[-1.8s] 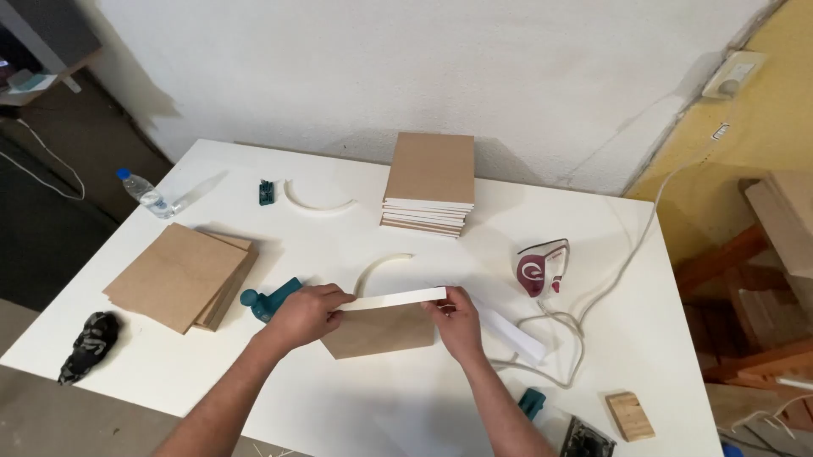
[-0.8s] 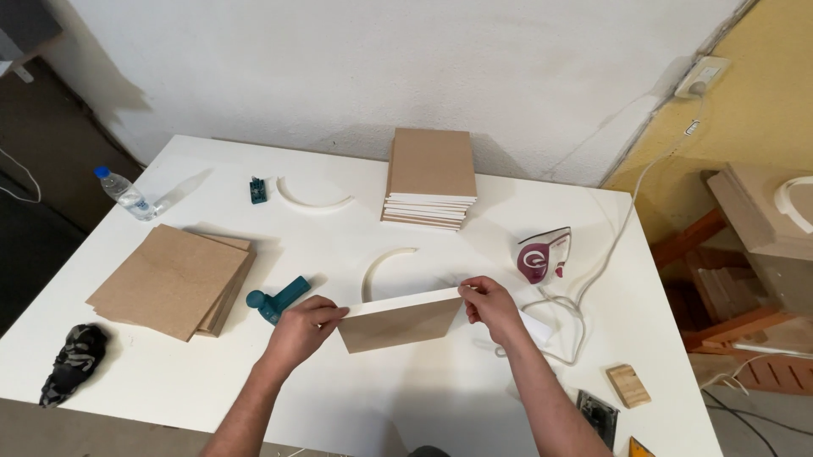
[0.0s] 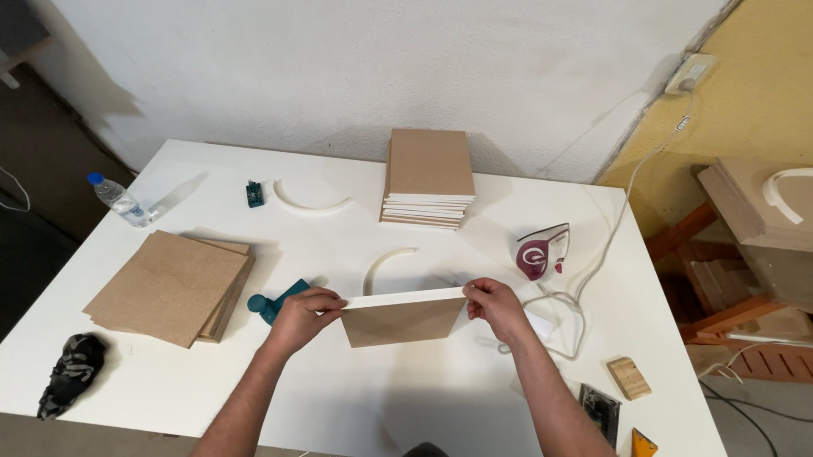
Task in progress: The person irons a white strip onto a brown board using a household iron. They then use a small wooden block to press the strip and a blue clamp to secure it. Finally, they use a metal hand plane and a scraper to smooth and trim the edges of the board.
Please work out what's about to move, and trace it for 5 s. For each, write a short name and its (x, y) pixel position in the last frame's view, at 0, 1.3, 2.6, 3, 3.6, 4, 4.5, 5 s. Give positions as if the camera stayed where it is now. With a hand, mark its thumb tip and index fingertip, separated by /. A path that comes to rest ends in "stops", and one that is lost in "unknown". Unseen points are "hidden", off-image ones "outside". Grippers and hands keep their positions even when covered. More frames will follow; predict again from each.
brown fiberboard panel: (401, 320) (411, 316) (412, 318) (415, 318) (399, 321) (387, 327) (384, 329) (400, 323)
white edge banding strip: (403, 298) (402, 296) (398, 295) (397, 295) (380, 298) hidden hidden hidden
folded white paper strip: (535, 324) (503, 304) (498, 295) (497, 291) (466, 294) (424, 302) (407, 304) (400, 301)
left hand: (339, 315)/(345, 304) (423, 299)/(426, 298) (425, 302)/(431, 297) (423, 302)/(430, 298) (335, 311)/(340, 302) (331, 317)/(334, 304) (347, 319)/(354, 302) (344, 312)/(350, 303)
right hand: (465, 292)/(464, 290) (544, 325)/(560, 318) (555, 293)/(571, 289) (467, 296)/(462, 291) (431, 305)/(426, 301) (391, 311)/(390, 310) (368, 314)/(368, 312) (457, 302)/(450, 295)

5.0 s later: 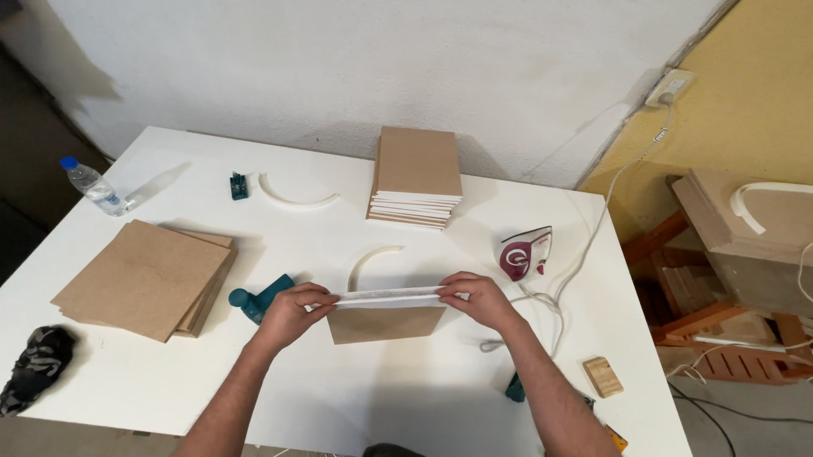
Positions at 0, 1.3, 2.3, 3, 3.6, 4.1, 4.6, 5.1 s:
brown fiberboard panel: (386, 321) (398, 315) (392, 315) (389, 317) (386, 320) (376, 324) (371, 332) (367, 334)
folded white paper strip: (387, 298) (390, 294) (383, 295) (386, 295) (386, 297) (360, 300) (333, 304) (334, 304)
purple and white iron: (525, 254) (519, 241) (486, 287) (467, 287) (459, 286) (412, 290) (374, 296) (350, 300)
left hand: (330, 308)/(337, 300) (411, 301)/(413, 296) (413, 301)/(412, 294) (399, 303)/(401, 298) (353, 310)/(344, 295) (354, 310)/(347, 295) (354, 310)/(348, 297) (350, 304)/(348, 292)
right hand: (443, 302)/(437, 294) (516, 256)/(522, 254) (471, 274)/(493, 268) (454, 275)/(476, 269) (443, 274)/(468, 268) (395, 284)/(420, 271) (352, 290)/(380, 272) (322, 293)/(351, 277)

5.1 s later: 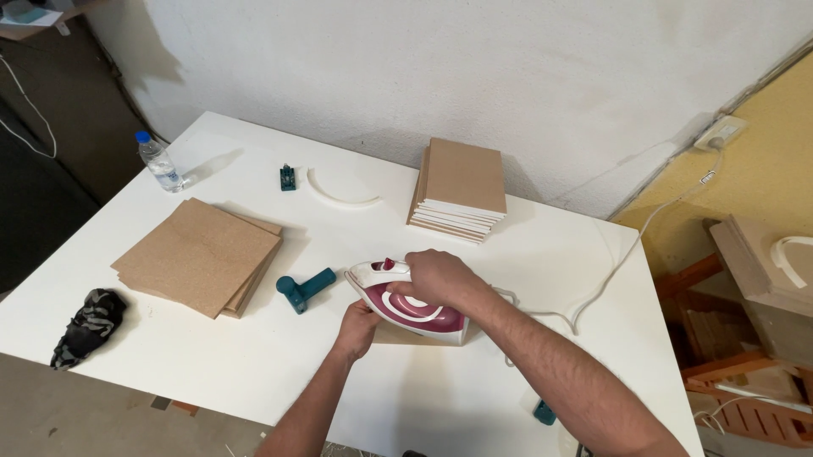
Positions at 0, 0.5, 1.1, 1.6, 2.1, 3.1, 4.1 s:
brown fiberboard panel: (412, 335) (416, 332) (429, 326) (429, 326) (421, 327) (399, 334) (406, 337)
folded white paper strip: (382, 302) (382, 301) (431, 302) (431, 304) (418, 303) (496, 308) (498, 302)
purple and white iron: (409, 300) (437, 299) (537, 304) (542, 306) (490, 307) (404, 302) (407, 301)
right hand: (390, 290)/(413, 277) (422, 292)/(444, 278) (519, 292)/(537, 284) (521, 293)/(542, 285) (467, 290)/(492, 280) (385, 285)/(412, 273) (391, 291)/(411, 273)

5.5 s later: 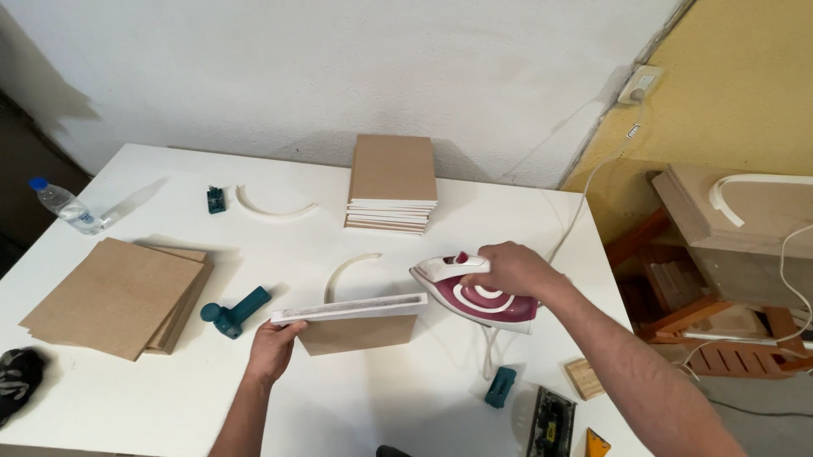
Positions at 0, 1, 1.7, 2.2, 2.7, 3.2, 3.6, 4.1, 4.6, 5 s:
white edge banding strip: hidden hidden (345, 310) (348, 304) (337, 309) (352, 310) (353, 309) (348, 311) (306, 317) (322, 314)
folded white paper strip: (352, 308) (334, 319) (392, 307) (442, 301) (417, 286) stops
purple and white iron: (475, 289) (497, 256) stops
small wooden block: (584, 378) (584, 378) (584, 378) (584, 378) (577, 371) (493, 313) (429, 297) (378, 304) (307, 308) (293, 314)
left hand: (306, 324)/(305, 314) (301, 330)/(295, 309) (316, 326)/(305, 300) (317, 320)/(315, 315) (311, 323)/(307, 319) (322, 329)/(314, 315) (325, 331)/(317, 318) (328, 329)/(320, 319) (334, 330)/(325, 323) (332, 328)/(328, 316)
right hand: (461, 281)/(492, 279) (494, 269)/(506, 272) (460, 304)/(472, 311) (482, 331)/(477, 334) (567, 374)/(585, 370) (488, 333)/(487, 289) (426, 316)/(413, 281) (373, 322)/(363, 295) (294, 336)/(297, 308) (280, 336)/(276, 297)

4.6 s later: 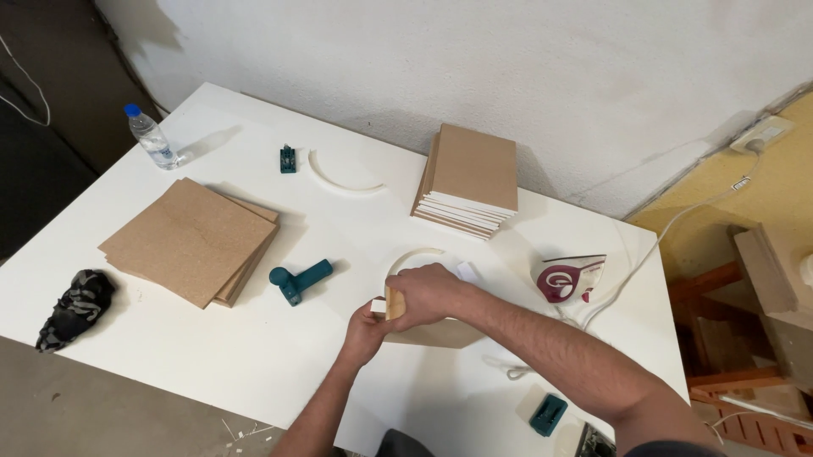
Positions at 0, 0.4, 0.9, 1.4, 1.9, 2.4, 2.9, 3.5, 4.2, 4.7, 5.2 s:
white edge banding strip: (381, 306) (401, 308) (428, 310) (438, 310) (430, 313) (391, 308) (407, 311) (427, 316) (435, 312) (436, 312) (442, 312)
small wooden block: (395, 302) (380, 305) (454, 317) (535, 317) (489, 318) (407, 308) (379, 304) (487, 322) (631, 404) (624, 416) (624, 416)
left hand: (407, 326)/(398, 316) (399, 321)/(394, 307) (411, 324)/(404, 312) (406, 324)/(400, 311) (404, 325)/(396, 310) (404, 327)/(399, 316) (396, 327)/(393, 313) (406, 328)/(400, 314) (403, 320)/(397, 312) (400, 317)/(391, 312) (335, 282)/(303, 268)
right hand: (393, 333)/(392, 302) (378, 330)/(372, 286) (462, 336)/(451, 298) (544, 337)/(533, 304) (498, 339)/(487, 309) (414, 328)/(410, 301) (379, 328)/(376, 291) (495, 341)/(487, 310) (615, 400)/(640, 403) (578, 360)/(588, 356) (481, 337)/(483, 347)

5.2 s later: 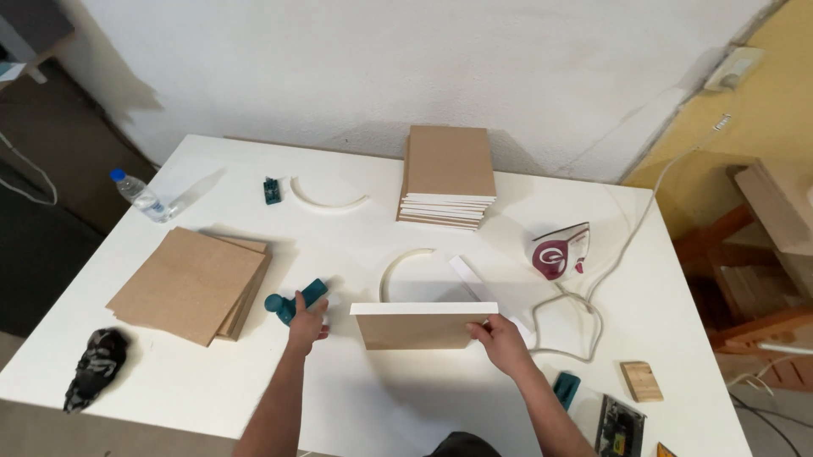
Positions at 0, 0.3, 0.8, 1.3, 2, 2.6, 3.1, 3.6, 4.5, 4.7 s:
brown fiberboard panel: (420, 329) (415, 330) (414, 331) (428, 334) (437, 337) (436, 325) (438, 327) (446, 335) stops
white edge banding strip: (424, 308) (421, 311) (419, 312) (431, 306) (365, 306) (388, 303) (389, 305) (438, 309) stops
teal clamp-like edge cutter with handle: (293, 302) (290, 312) (319, 266) (474, 272) (480, 298) (481, 302) (481, 301) (481, 290) (438, 253) (439, 259)
left hand: (325, 299)/(295, 291) (317, 302)/(301, 308) (322, 285)/(301, 270) (476, 289)/(469, 276) (475, 315)/(472, 296) (464, 312)/(460, 297) (467, 314)/(463, 297) (480, 306)/(475, 289) (457, 276)/(449, 258) (446, 275)/(434, 248)
right hand: (471, 325)/(477, 335) (470, 328)/(474, 328) (470, 331)/(475, 332) (467, 324)/(473, 326) (467, 320)/(475, 327) (489, 323)/(512, 288) (489, 321)/(493, 294) (489, 330)/(507, 295) (488, 280)/(485, 269) (471, 277)/(471, 255)

